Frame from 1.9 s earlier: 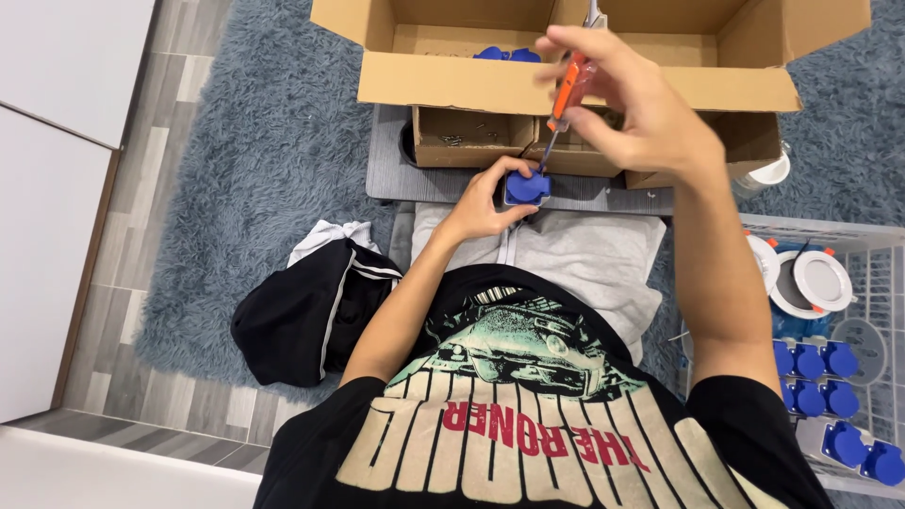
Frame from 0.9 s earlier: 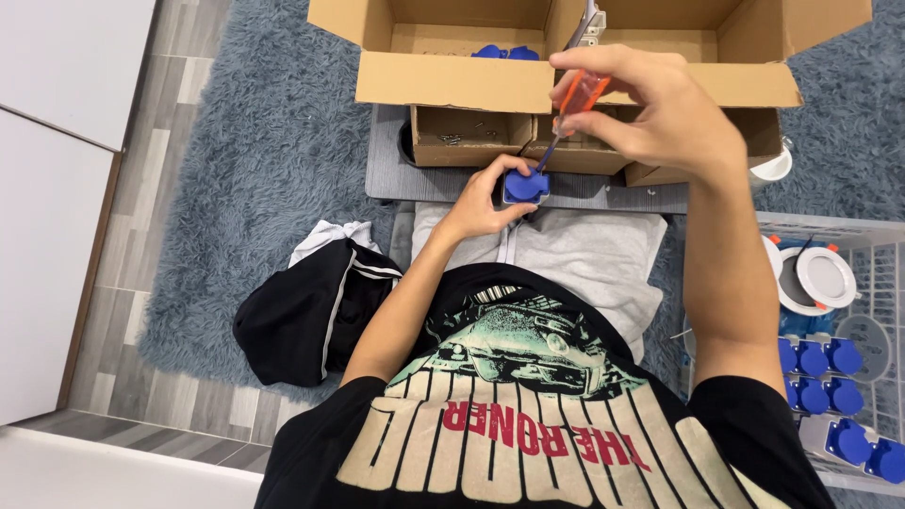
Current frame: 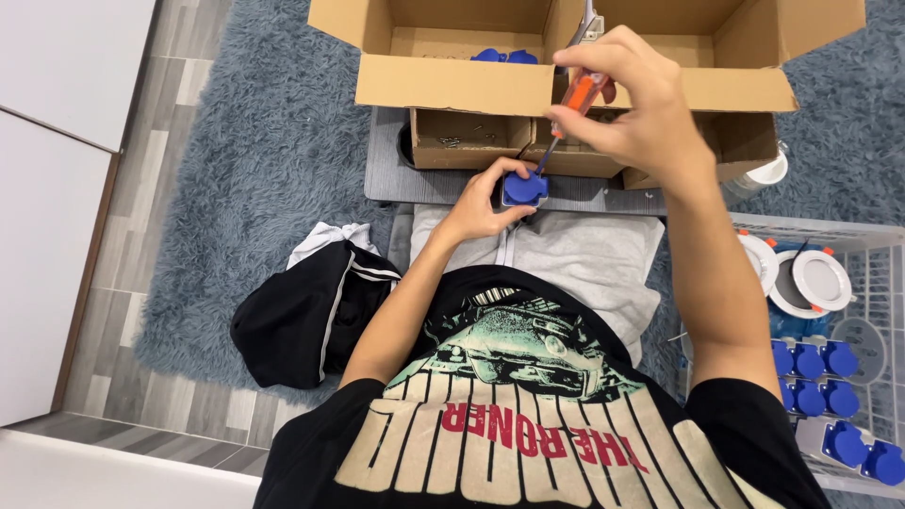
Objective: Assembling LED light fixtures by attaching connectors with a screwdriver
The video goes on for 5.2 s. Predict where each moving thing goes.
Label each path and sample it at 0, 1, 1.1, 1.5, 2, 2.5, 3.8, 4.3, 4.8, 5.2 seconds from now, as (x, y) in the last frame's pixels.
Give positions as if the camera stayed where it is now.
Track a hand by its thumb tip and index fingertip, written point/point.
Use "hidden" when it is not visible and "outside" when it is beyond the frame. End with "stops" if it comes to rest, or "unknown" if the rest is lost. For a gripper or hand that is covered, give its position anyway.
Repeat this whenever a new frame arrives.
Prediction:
orange-handled screwdriver: (567, 115) (567, 118) (571, 117) (573, 121) (570, 124) (570, 120) (554, 105) (529, 121) (536, 126) (546, 130)
left hand: (531, 215)/(523, 179) (531, 217)/(523, 182) (531, 217)/(523, 182) (532, 217)/(523, 180) (530, 216)/(521, 181) (532, 215)/(523, 179) (531, 223)/(526, 175) (526, 219)/(514, 170) (525, 208)/(508, 166) (504, 183)/(488, 147)
right hand: (552, 110)/(559, 60) (556, 116)/(557, 54) (580, 127)/(559, 53) (545, 102)/(566, 55) (580, 134)/(558, 65) (561, 110)/(560, 46) (570, 104)/(602, 64) (539, 124)/(561, 93) (546, 126)/(570, 93) (554, 127)/(577, 86)

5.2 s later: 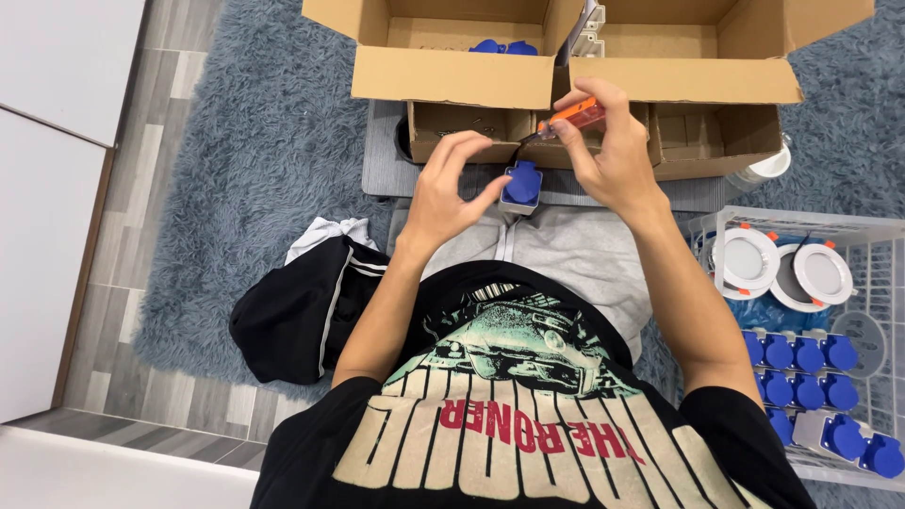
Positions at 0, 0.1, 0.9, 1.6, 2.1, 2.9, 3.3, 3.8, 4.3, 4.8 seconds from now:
orange-handled screwdriver: (547, 127) (553, 125) (614, 119) (625, 126) (632, 135) (628, 134) (603, 118) (569, 109) (572, 121) (574, 120)
small metal screw: hidden hidden (471, 140) (479, 149) (477, 199) (551, 182) (543, 170) hidden hidden hidden
left hand: (505, 181)/(489, 145) (500, 176)/(483, 140) (482, 151)/(483, 129) (484, 160)/(483, 141) (514, 193)/(520, 176) (530, 222)/(524, 170) stops
right hand: (555, 124)/(579, 82) (560, 122)/(585, 78) (676, 106)/(725, 85) (682, 116)/(740, 86) (671, 119)/(767, 49) (645, 115)/(705, 74) (626, 96)/(657, 67) (564, 104)/(582, 36) (587, 123)/(578, 40) (543, 93)/(576, 33)

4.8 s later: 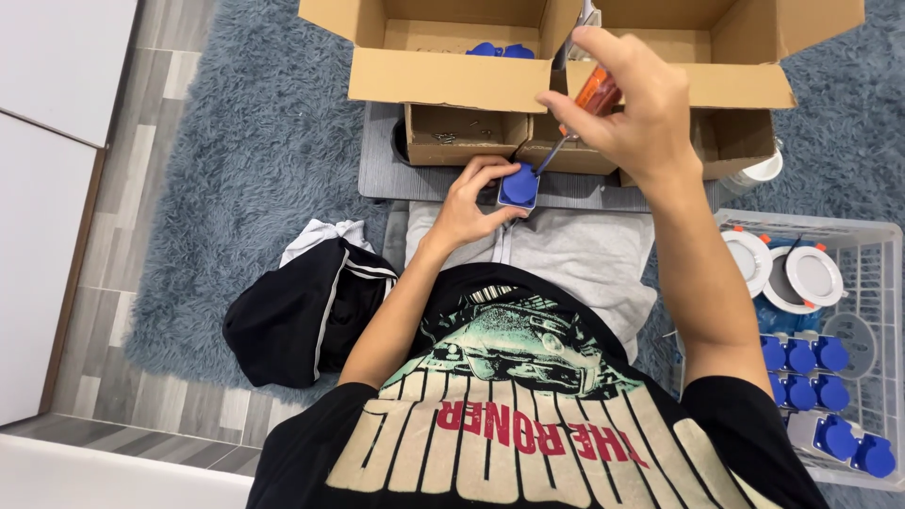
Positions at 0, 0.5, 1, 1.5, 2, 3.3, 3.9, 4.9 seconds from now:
orange-handled screwdriver: (575, 119) (575, 118) (580, 126) (579, 124) (573, 134) (565, 125) (567, 130) (603, 103)
right hand: (544, 92)/(579, 33) (569, 123)/(571, 52) (604, 138)/(580, 48) (553, 105)/(573, 49) (589, 146)/(563, 84) (581, 132)/(561, 45) (563, 136)/(557, 62) (616, 94)/(682, 48)

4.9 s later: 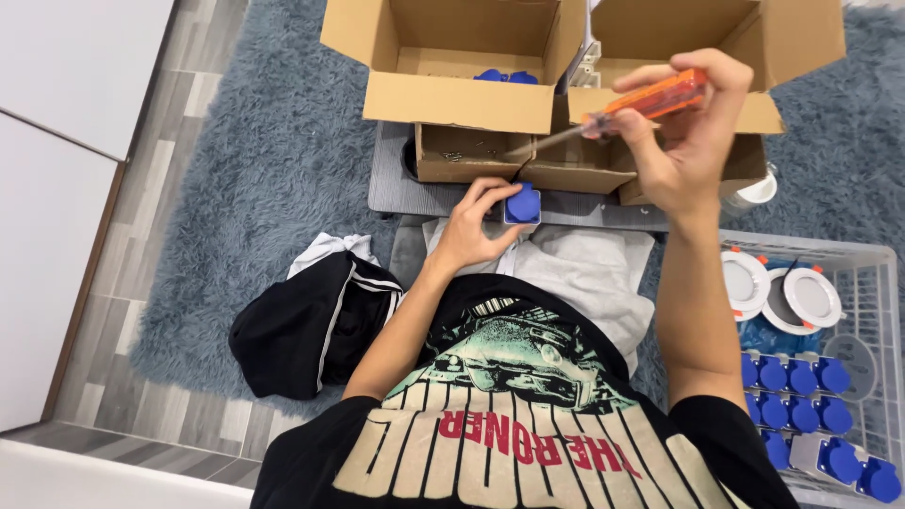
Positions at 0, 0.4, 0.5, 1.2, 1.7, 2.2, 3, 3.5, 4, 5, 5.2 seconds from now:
orange-handled screwdriver: (601, 122) (528, 139) (522, 142) (542, 149) (524, 150) (587, 154) (601, 167) (609, 170) (609, 177) (595, 130) (578, 130)
small metal screw: hidden hidden hidden hidden hidden (463, 156) (470, 178) (481, 186) (473, 225) (540, 181) (536, 187)
left hand: (521, 229)/(519, 190) (530, 234)/(513, 192) (535, 233)/(511, 192) (528, 215)/(506, 188) (516, 199)/(504, 181) (460, 172)/(452, 145) (473, 184)/(469, 169) (479, 192)/(482, 179) (501, 212)/(504, 202) (537, 228)/(524, 189) (538, 231)/(525, 189)
right hand: (613, 113)/(674, 72) (530, 143)/(559, 115) (525, 147)/(552, 122) (546, 145)/(567, 113) (533, 151)/(555, 130) (630, 148)/(667, 131) (659, 160)/(692, 145) (656, 164)/(701, 139) (636, 171)/(694, 125) (607, 108)/(629, 87) (598, 114)/(610, 84)

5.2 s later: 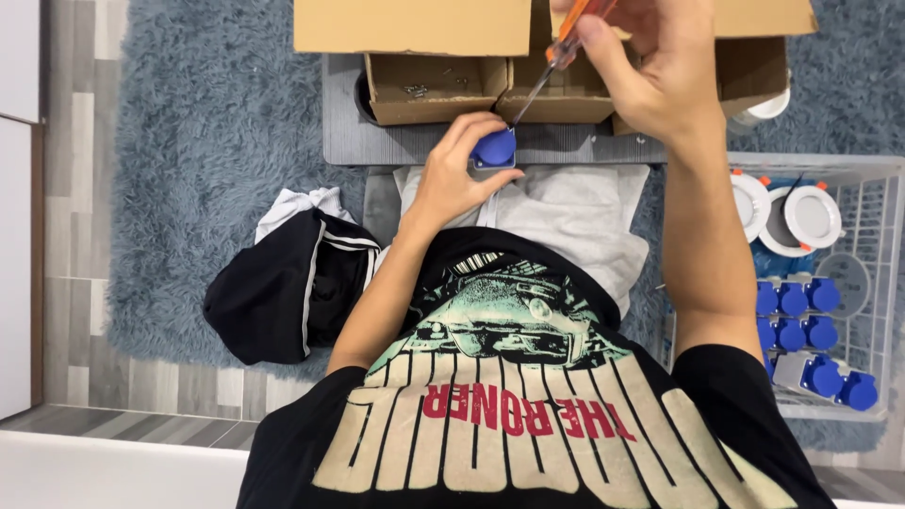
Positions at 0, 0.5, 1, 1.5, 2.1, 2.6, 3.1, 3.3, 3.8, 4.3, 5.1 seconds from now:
orange-handled screwdriver: (559, 51) (543, 61) (541, 61) (529, 62) (530, 67) (528, 72) (520, 70) (522, 71) (520, 70) (528, 73) (535, 81)
right hand: (583, 28)/outside (507, 36)/outside (557, 68)/outside (498, 59)/outside (499, 55)/outside (525, 82)/outside (535, 78)/outside (525, 86)/outside (531, 67)/outside (503, 41)/outside (497, 50)/outside

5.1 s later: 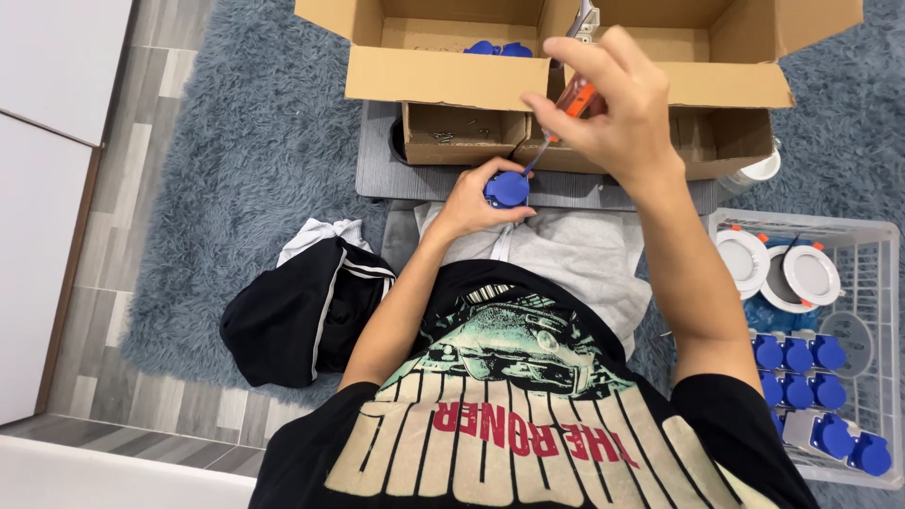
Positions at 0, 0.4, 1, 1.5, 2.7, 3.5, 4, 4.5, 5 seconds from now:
orange-handled screwdriver: (559, 126) (555, 134) (553, 123) (552, 126) (556, 125) (579, 102) (513, 124) (520, 133) (510, 131)
left hand: (530, 216)/(521, 176) (529, 215)/(521, 175) (527, 216)/(520, 177) (529, 217)/(521, 177) (529, 216)/(520, 176) (529, 214)/(519, 176) (531, 216)/(513, 166) (528, 219)/(507, 168) (535, 213)/(502, 163)
right hand: (527, 99)/(549, 48) (570, 144)/(542, 68) (556, 128)/(544, 50) (525, 105)/(551, 50) (533, 107)/(559, 57) (595, 94)/(645, 44) (520, 126)/(546, 103) (528, 129)/(555, 108) (520, 130)/(546, 109)

